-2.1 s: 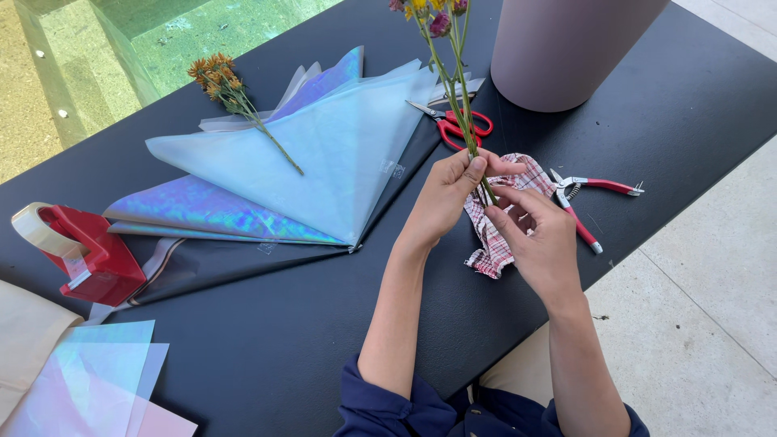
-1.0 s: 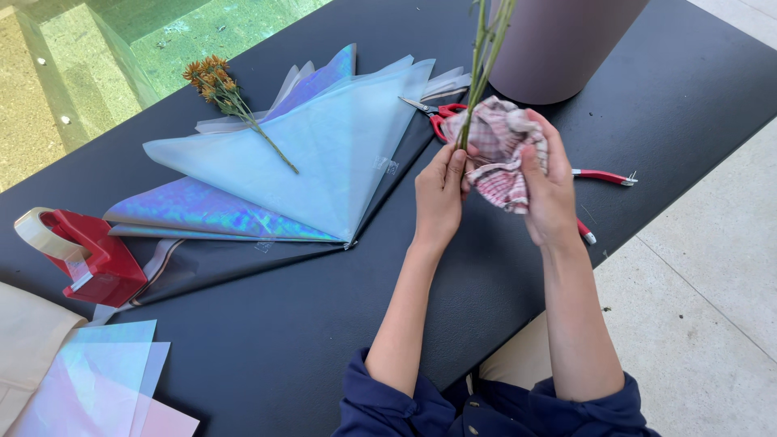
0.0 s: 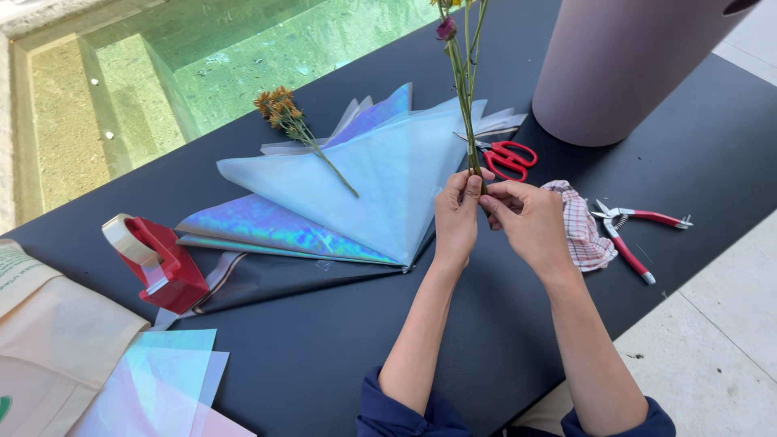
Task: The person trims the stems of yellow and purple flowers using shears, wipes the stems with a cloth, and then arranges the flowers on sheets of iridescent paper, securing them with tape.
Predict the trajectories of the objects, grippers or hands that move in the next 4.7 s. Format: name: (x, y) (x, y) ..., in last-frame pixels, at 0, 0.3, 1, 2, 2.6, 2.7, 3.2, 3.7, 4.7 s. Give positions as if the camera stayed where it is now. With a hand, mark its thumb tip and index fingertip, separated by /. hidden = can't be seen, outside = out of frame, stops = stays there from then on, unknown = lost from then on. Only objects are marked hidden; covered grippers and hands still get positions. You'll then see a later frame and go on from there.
yellow flower stem: (465, 91) (358, 110) (313, 156) (312, 153) (304, 157) (292, 160) (273, 161) (274, 166) (280, 140)
purple flower stem: (470, 83) (362, 97) (313, 110) (333, 115) (339, 116) (335, 116) (328, 123) (331, 136) (328, 136)
left hand: (476, 172)/(493, 175) (395, 180)/(399, 174) (346, 215)/(347, 215) (345, 202)/(346, 202) (345, 204)/(348, 203) (337, 205)/(341, 204) (325, 196)/(329, 198) (326, 200)/(331, 201) (352, 207)/(338, 201)
right hand: (482, 199)/(479, 193) (403, 200)/(402, 203) (369, 166)/(367, 168) (379, 188)/(378, 190) (377, 183)/(375, 184) (372, 175)/(372, 176) (353, 174)/(355, 169) (353, 181)/(357, 179) (325, 178)/(325, 182)

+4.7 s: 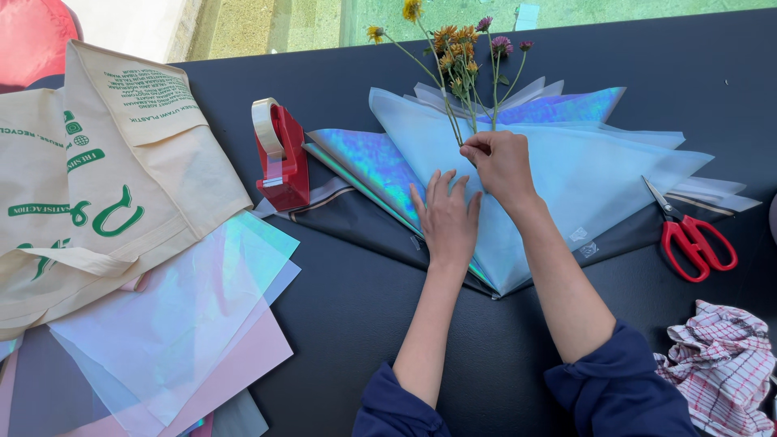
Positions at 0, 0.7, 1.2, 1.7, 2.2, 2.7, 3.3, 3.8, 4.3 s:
yellow flower stem: (442, 87) (463, 104) (444, 123) (449, 126) stops
left hand: (477, 193)/(465, 179) (480, 200)/(465, 186) (478, 199)/(465, 186) (467, 167)/(468, 158) (479, 170)/(473, 162) (483, 167)/(476, 157) (482, 174)/(473, 160) (482, 166)/(474, 156) (430, 163)/(427, 162)
right hand: (465, 148)/(462, 152) (477, 159)/(477, 160) (475, 166)/(477, 165) (482, 165)/(482, 167) (491, 169)/(488, 158) (491, 169)/(485, 162) (489, 174)/(486, 167) (492, 168)/(488, 162) (493, 163)/(478, 150)

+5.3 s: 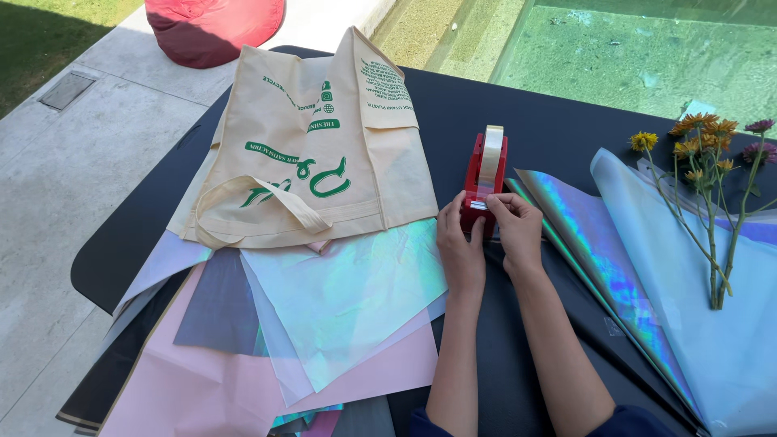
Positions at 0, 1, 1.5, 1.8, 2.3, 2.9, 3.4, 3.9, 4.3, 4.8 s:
piece of clear tape: hidden (476, 223) (479, 218) (478, 217) (477, 212) outside (745, 258) (721, 272) (714, 273) (708, 298)
left hand: (481, 216)/(463, 192) (462, 217)/(457, 200) (474, 217)/(459, 204) (473, 216)/(457, 210) (471, 212)/(448, 204) (679, 242)/(680, 239) (704, 281)/(710, 266) (711, 290)/(711, 271) (705, 294)/(705, 274) (702, 311)/(702, 291)
right hand: (482, 196)/(478, 197) (478, 217)/(477, 222) (477, 219)/(476, 222) (479, 218)/(477, 221) (474, 213)/(471, 216) outside (759, 260)/(752, 255) (740, 282)/(738, 268) (736, 287)/(738, 270) (715, 298)/(739, 287)

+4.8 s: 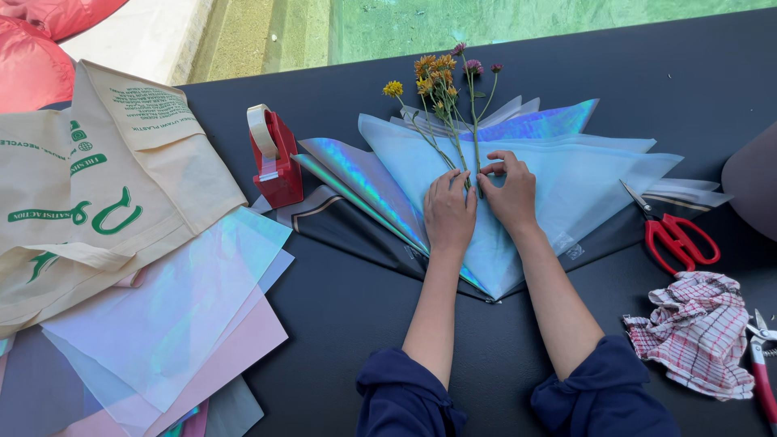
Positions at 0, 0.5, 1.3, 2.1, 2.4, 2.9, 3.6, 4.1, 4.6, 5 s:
piece of clear tape: (474, 177) (477, 176) (488, 162) (483, 169) (478, 171) stops
left hand: (471, 189)/(467, 175) (471, 186)/(470, 171) (482, 194)/(476, 181) (486, 196)/(473, 177) stops
right hand: (481, 176)/(487, 160) (483, 179)/(489, 152) (494, 157)/(492, 157) (493, 169)/(495, 176) (487, 169)/(489, 177) (482, 173)/(499, 178) (482, 170)/(494, 180) (484, 171)/(496, 179) (485, 176)/(494, 180) (488, 179)/(493, 178)

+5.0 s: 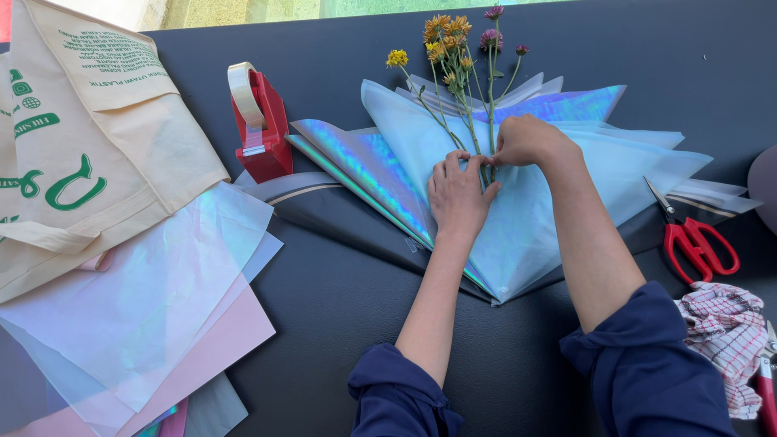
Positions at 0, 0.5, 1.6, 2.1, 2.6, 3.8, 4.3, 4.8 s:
right hand: (496, 165)/(502, 164) (500, 157)/(504, 165) (500, 161)/(498, 145) (495, 159)/(497, 143) (501, 158)/(502, 143) (496, 158)/(507, 140) (516, 151)/(524, 143) (538, 196)/(504, 172)

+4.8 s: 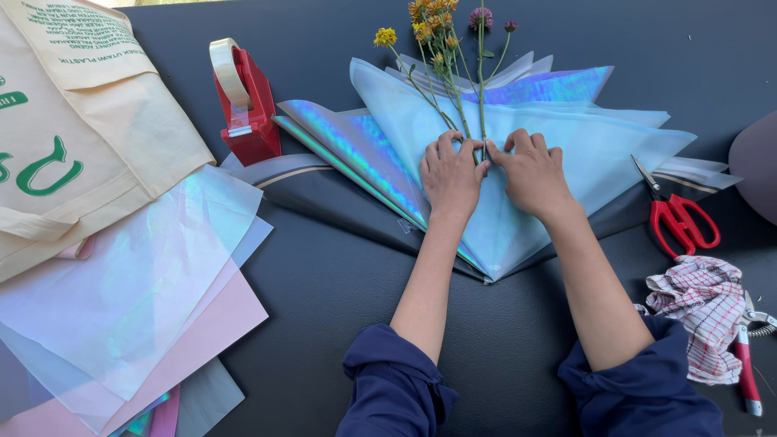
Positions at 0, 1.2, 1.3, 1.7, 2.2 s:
left hand: (484, 165)/(476, 149) (465, 160)/(465, 149) (467, 159)/(467, 150) (451, 148)/(460, 139) (324, 150)/(324, 133)
right hand: (526, 177)/(492, 154) (482, 143)/(493, 155) (490, 135)/(495, 155) (484, 145)/(495, 154) (392, 142)/(386, 138)

